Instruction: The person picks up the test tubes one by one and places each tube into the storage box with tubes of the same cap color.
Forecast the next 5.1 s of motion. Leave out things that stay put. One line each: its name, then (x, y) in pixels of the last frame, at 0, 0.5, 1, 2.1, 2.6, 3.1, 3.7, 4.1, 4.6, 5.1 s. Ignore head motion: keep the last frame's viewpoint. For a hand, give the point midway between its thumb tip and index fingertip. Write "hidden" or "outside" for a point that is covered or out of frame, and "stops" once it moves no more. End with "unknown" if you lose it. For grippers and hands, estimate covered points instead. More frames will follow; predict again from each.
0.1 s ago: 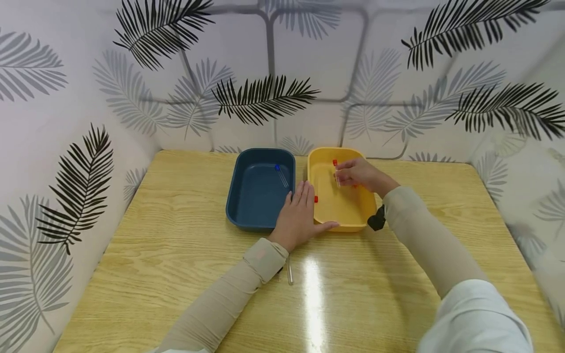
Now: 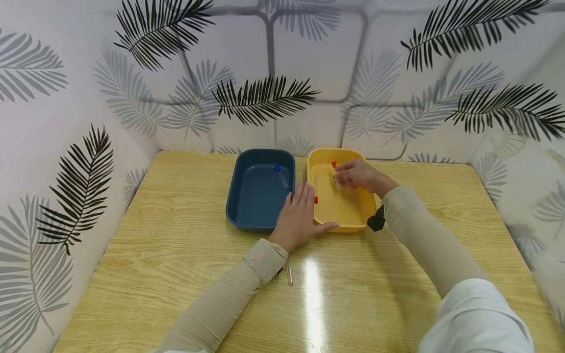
red-capped test tube: (336, 175) (331, 176) (331, 178) (317, 183) stops
right hand: (333, 173) (328, 173) (326, 176) (327, 177) (327, 177) (332, 174) (340, 178) (330, 186) (309, 196) (294, 201)

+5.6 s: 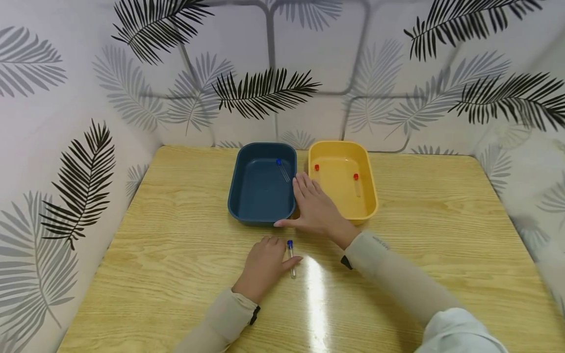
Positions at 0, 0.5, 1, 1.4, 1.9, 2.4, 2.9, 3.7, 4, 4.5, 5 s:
blue-capped test tube: (292, 259) (292, 257) (292, 252) (293, 255) (293, 251) (278, 217) (269, 179) (267, 147) (269, 152) (264, 160) (264, 169)
left hand: (293, 246) (293, 247) (290, 249) (291, 252) (294, 250) (280, 220) (273, 181) (272, 149) (273, 153) (269, 160) (269, 170)

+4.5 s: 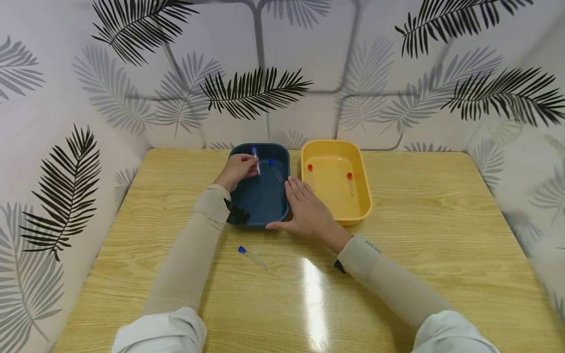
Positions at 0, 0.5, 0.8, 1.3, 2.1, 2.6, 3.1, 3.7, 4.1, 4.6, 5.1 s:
blue-capped test tube: (256, 161) (257, 170) (258, 172) (258, 174) (274, 172) stops
left hand: (261, 161) (262, 171) (262, 173) (263, 173) (265, 173) (264, 172) (267, 169) (261, 179) (252, 215) (254, 247) (259, 254)

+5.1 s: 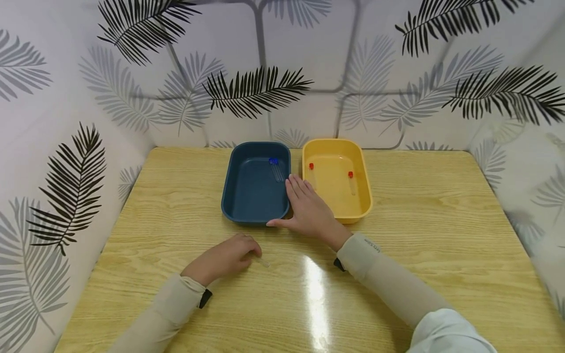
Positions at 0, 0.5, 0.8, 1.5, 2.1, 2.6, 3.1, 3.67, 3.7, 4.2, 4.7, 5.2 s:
blue-capped test tube: (253, 257) (253, 258) (253, 258) (252, 259) (250, 243) (251, 208) (254, 176) (255, 167) (256, 167) (259, 172) (258, 182) (258, 182)
left hand: (260, 251) (261, 251) (261, 251) (259, 253) (260, 238) (255, 209) (259, 180) (262, 165) (262, 165) (264, 169) (264, 177) (263, 178)

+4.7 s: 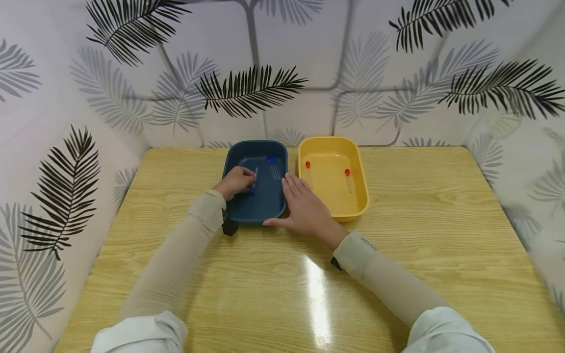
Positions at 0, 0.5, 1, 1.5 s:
blue-capped test tube: (254, 181) (254, 181) (254, 181) (271, 179)

